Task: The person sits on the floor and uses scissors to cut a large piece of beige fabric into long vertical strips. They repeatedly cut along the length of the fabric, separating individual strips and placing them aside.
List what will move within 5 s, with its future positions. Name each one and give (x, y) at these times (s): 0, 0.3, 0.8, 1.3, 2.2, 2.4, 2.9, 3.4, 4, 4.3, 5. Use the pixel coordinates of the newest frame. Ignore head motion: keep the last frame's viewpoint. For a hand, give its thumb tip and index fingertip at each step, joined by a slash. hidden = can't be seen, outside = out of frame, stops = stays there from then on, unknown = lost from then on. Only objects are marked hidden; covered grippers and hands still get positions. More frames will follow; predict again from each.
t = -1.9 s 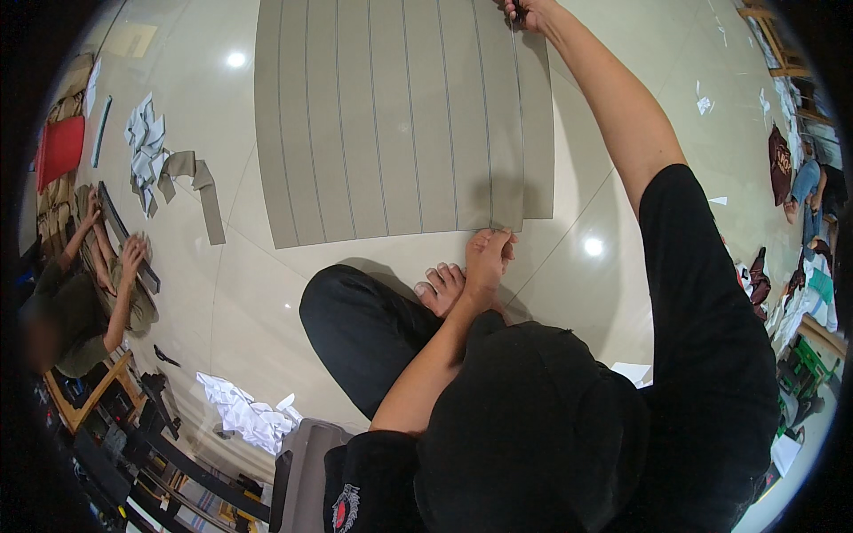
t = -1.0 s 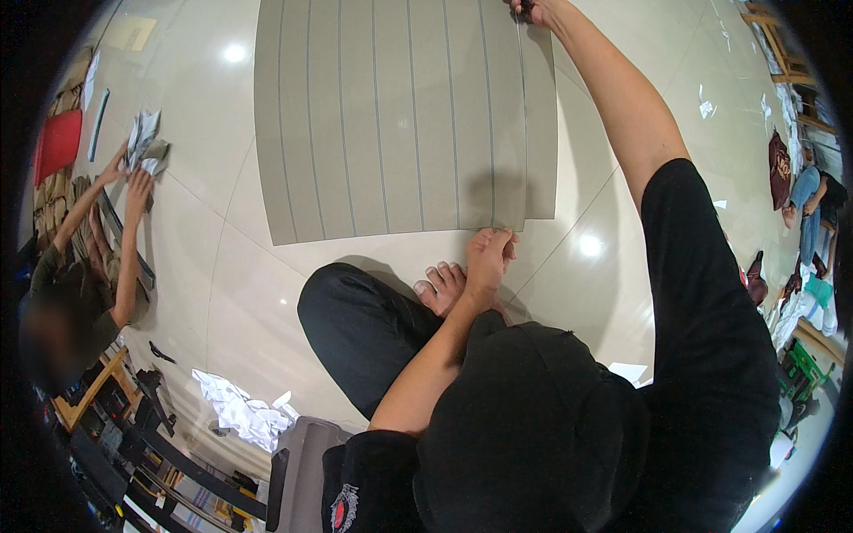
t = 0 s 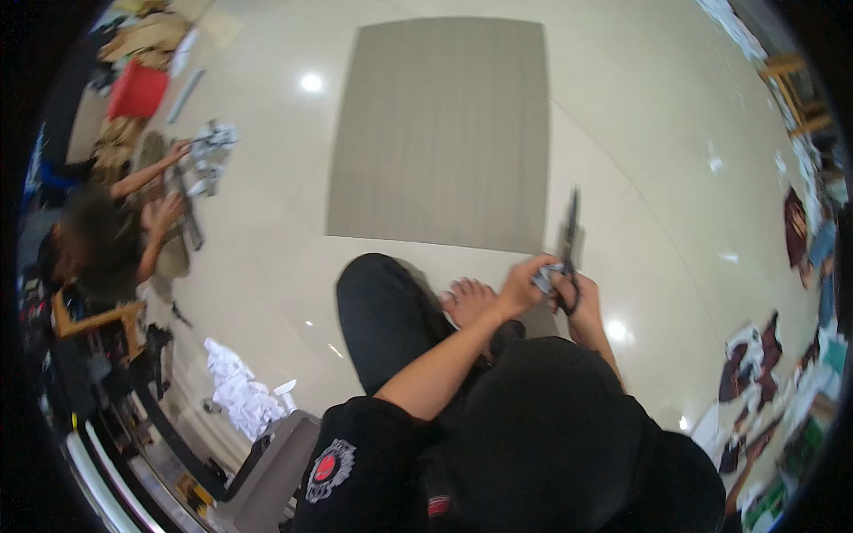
black-handled scissors: (569, 256) (622, 266) (607, 275) (540, 223) (554, 209) (577, 205) (581, 225) (548, 310) (541, 291) stops
large beige lined fabric sheet: (443, 128) (443, 128) (443, 128) (433, 134) (451, 135) (451, 135) (460, 140) stops
beige fabric strip: (546, 277) (405, 140) (195, 157) hidden hidden hidden hidden hidden hidden hidden hidden
left hand: (548, 277)/(556, 261) (363, 156)/(370, 157) (446, 183)/(427, 153) (489, 238)/(473, 205) (516, 282)/(502, 263) (523, 245)/(529, 254) (522, 241)/(521, 251) (529, 249)/(528, 257) stops
right hand: (557, 273)/(553, 286) (608, 278)/(605, 292) (593, 294)/(594, 308) (537, 247)/(556, 246) (552, 243)/(559, 241) (556, 232)/(558, 234) (563, 245)/(566, 259) (550, 324)/(538, 348) (533, 306)/(533, 326) stops

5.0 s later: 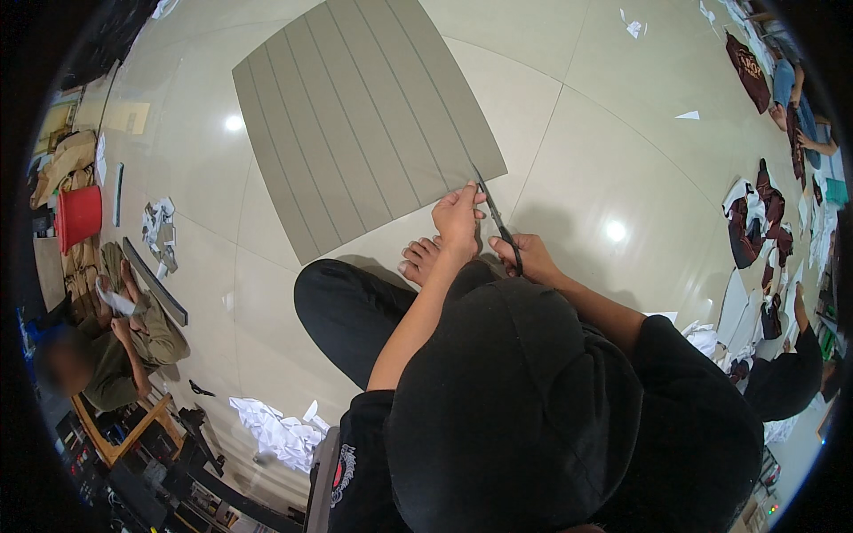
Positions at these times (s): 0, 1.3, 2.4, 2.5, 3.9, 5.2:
black-handled scissors: (500, 221) (493, 209) (492, 208) (492, 208) (484, 187) (478, 170)
right hand: (493, 241)/(507, 260) (489, 228)/(503, 244) (486, 228)/(498, 241) (486, 228)/(499, 241) (478, 206)/(491, 222) (474, 186)/(488, 208)

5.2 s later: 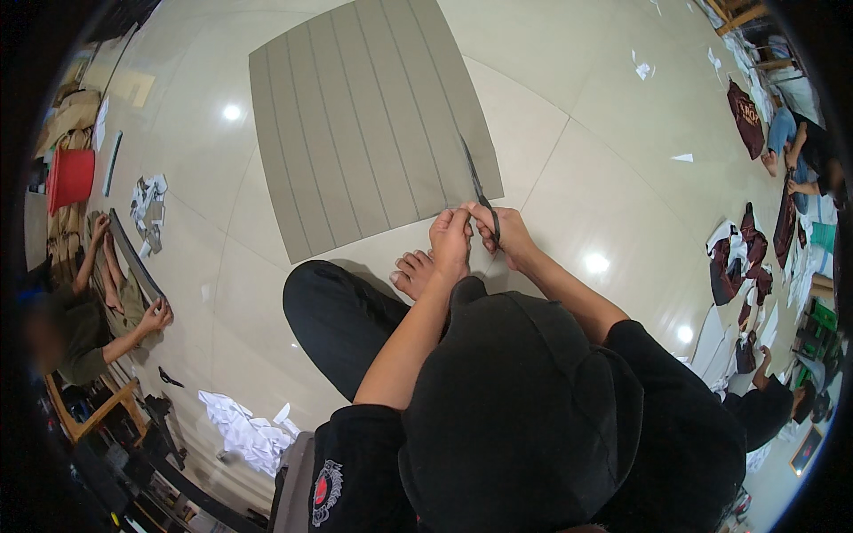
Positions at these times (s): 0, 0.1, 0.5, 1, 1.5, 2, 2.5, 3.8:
black-handled scissors: (480, 191) (479, 189) (478, 188) (477, 188) (475, 177) (474, 177) (474, 175) (468, 155)
right hand: (474, 205)/(484, 228) (472, 204)/(484, 227) (472, 204)/(483, 226) (471, 204)/(482, 226) (469, 188)/(479, 212) (466, 188)/(476, 210) (467, 186)/(478, 209) (460, 168)/(475, 189)

